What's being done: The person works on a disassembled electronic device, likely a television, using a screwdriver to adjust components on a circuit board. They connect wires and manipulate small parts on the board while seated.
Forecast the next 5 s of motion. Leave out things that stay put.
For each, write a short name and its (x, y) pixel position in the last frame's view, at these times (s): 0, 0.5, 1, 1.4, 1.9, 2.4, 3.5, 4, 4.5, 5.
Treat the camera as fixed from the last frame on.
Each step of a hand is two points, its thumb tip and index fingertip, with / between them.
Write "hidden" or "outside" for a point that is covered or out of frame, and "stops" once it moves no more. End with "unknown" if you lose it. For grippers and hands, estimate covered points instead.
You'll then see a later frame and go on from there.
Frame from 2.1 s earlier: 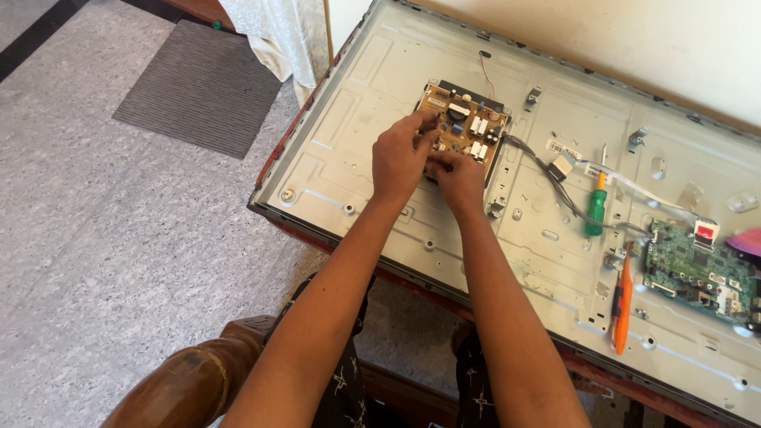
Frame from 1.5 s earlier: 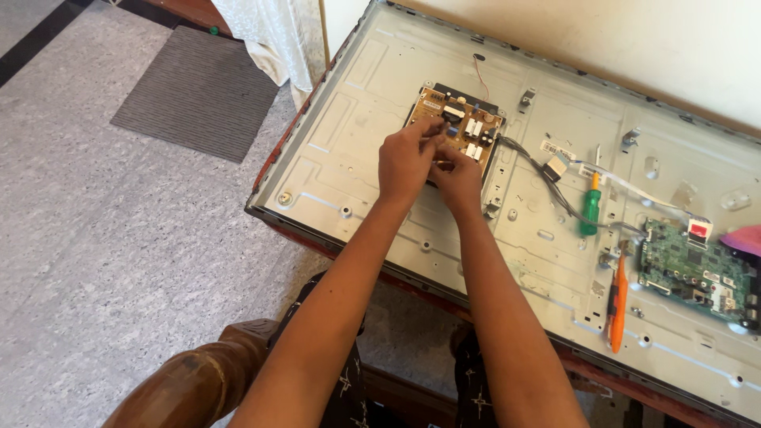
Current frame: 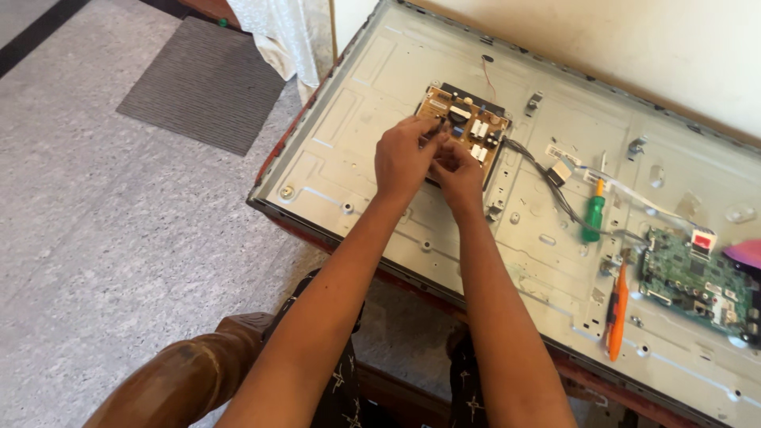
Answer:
thin yellow-handled screwdriver: (439, 138) (441, 141) (441, 134) (438, 135) (524, 113) (675, 274) (644, 297) (592, 196) (420, 142) (415, 147)
left hand: (445, 134)/(439, 122) (446, 139)/(435, 132) (442, 133)/(432, 130) (439, 135)/(432, 130) (485, 117)/(486, 114) (545, 167)/(536, 164) (520, 155)/(513, 152) (396, 144)/(400, 131) (404, 171)/(404, 152) (398, 173)/(403, 156)
right hand: (429, 162)/(433, 147) (431, 158)/(434, 142) (429, 148)/(433, 149) (429, 146)/(435, 146) (511, 114)/(516, 116) (646, 282)/(665, 272) (626, 305)/(634, 295) (571, 196)/(577, 189) (411, 150)/(417, 141) (412, 155)/(416, 145)

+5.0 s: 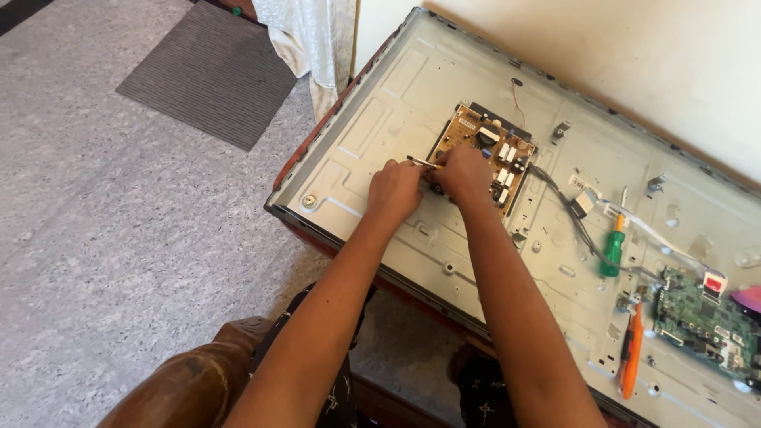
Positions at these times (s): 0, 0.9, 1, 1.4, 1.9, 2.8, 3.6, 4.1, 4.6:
thin yellow-handled screwdriver: (435, 166) (476, 131) (479, 131) (453, 137) (445, 144) (437, 146) stops
left hand: (415, 192)/(423, 175) (422, 176)/(420, 173) (422, 175)/(420, 171) (415, 179)/(421, 167) (418, 176)/(425, 168) (421, 168)/(423, 159) (455, 149)/(445, 141) (449, 139)/(436, 134) (450, 144)/(441, 138)
right hand: (431, 175)/(436, 165) (464, 128)/(463, 119) (468, 127)/(467, 119) (444, 137)/(442, 133) (436, 144)/(436, 138) (429, 150)/(435, 144) (437, 151)/(446, 146) (436, 151)/(438, 142) (433, 156)/(445, 151)

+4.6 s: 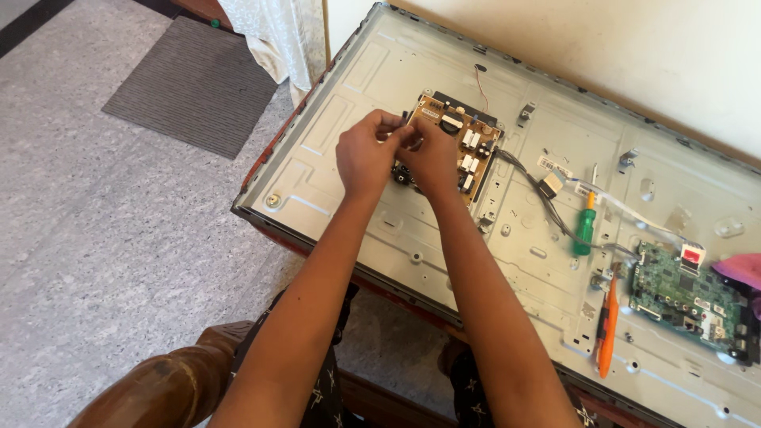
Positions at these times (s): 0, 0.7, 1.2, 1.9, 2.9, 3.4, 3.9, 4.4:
thin yellow-handled screwdriver: (398, 136) (401, 132) (400, 132) (660, 90) (644, 316) (646, 311) (575, 148) (542, 129)
left hand: (407, 131)/(399, 126) (407, 126)/(402, 115) (404, 125)/(397, 115) (450, 138)/(449, 136) (518, 213)/(517, 213) (511, 209)/(510, 208) (535, 154)/(535, 133) (445, 79)/(443, 73)
right hand: (396, 145)/(408, 139) (398, 144)/(398, 136) (395, 145)/(400, 136) (635, 88)/(631, 92) (619, 333)/(630, 322) (623, 326)/(627, 318) (539, 142)/(539, 143) (515, 120)/(523, 115)

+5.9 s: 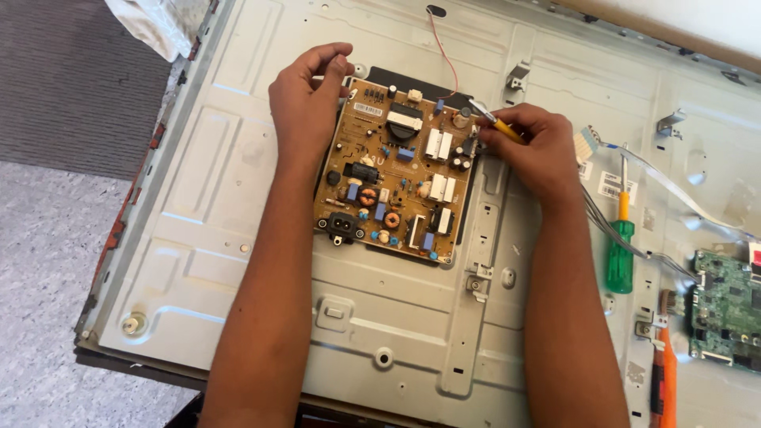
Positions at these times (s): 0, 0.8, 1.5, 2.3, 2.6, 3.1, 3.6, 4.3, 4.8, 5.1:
left hand: (341, 56)/(349, 48) (342, 60)/(347, 51) (337, 58)/(345, 48) (341, 59)/(348, 51) (340, 60)/(348, 52) (340, 60)/(348, 50) (342, 69)/(341, 56) (344, 88)/(356, 74) (342, 95)/(345, 85) (343, 99)/(345, 88)

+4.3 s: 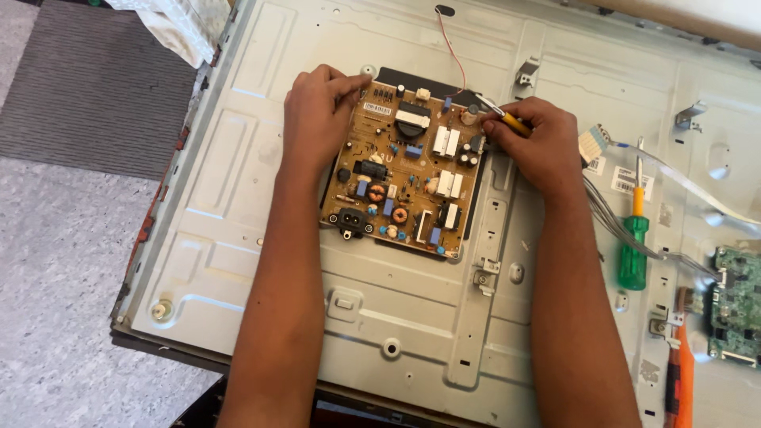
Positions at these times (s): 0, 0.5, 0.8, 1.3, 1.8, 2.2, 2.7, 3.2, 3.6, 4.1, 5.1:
thin yellow-handled screwdriver: (515, 124) (512, 127) (512, 128) (544, 106) (586, 94) (571, 85) (558, 84) (560, 83) (548, 87) (535, 89) (532, 92)
left hand: (357, 91)/(369, 77) (355, 98)/(358, 88) (356, 101)/(358, 90) (357, 99)/(356, 88) (357, 102)/(357, 90) (357, 98)/(356, 89) (356, 74)/(360, 56) (471, 127)/(473, 124) (467, 129)/(467, 124) stops
right hand: (488, 129)/(492, 118) (487, 129)/(489, 119) (487, 130)/(489, 118) (525, 107)/(524, 104) (624, 81)/(598, 80) (569, 81)/(562, 70) (555, 80)/(546, 72) (560, 78)/(546, 69) (548, 82)/(530, 72) (533, 86)/(516, 77) (526, 90)/(509, 82)

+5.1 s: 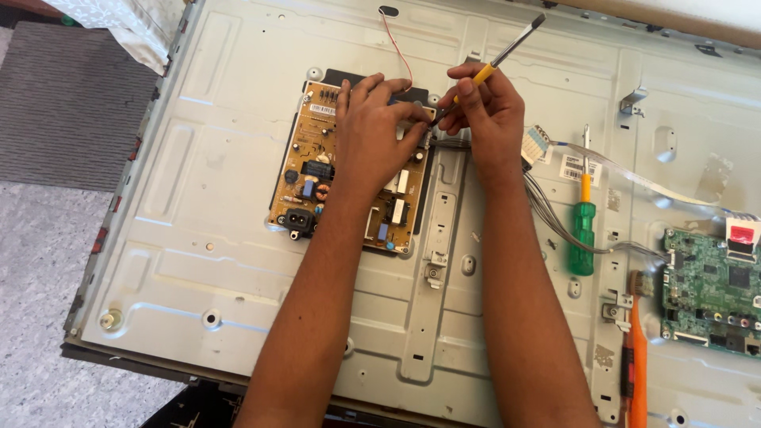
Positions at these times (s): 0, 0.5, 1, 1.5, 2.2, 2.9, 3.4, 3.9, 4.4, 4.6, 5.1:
thin yellow-handled screwdriver: (474, 83) (462, 82) (464, 78) (448, 76) (457, 62) (435, 48) (432, 46) (431, 48) (426, 50) stops
left hand: (422, 128)/(423, 121) (421, 126)/(423, 119) (481, 80)/(475, 31) (462, 63)/(455, 37) (463, 38)/(466, 22) (440, 22)/(440, 17) (436, 14)/(429, 19) (435, 19)/(427, 21) (426, 21)/(422, 24) stops
right hand: (466, 81)/(454, 74) (459, 81)/(442, 68) (456, 88)/(444, 74) (438, 103)/(436, 83) (447, 110)/(440, 78) (459, 135)/(452, 115) (463, 99)/(460, 91) (441, 123)/(441, 105) (441, 126)/(438, 110) stops

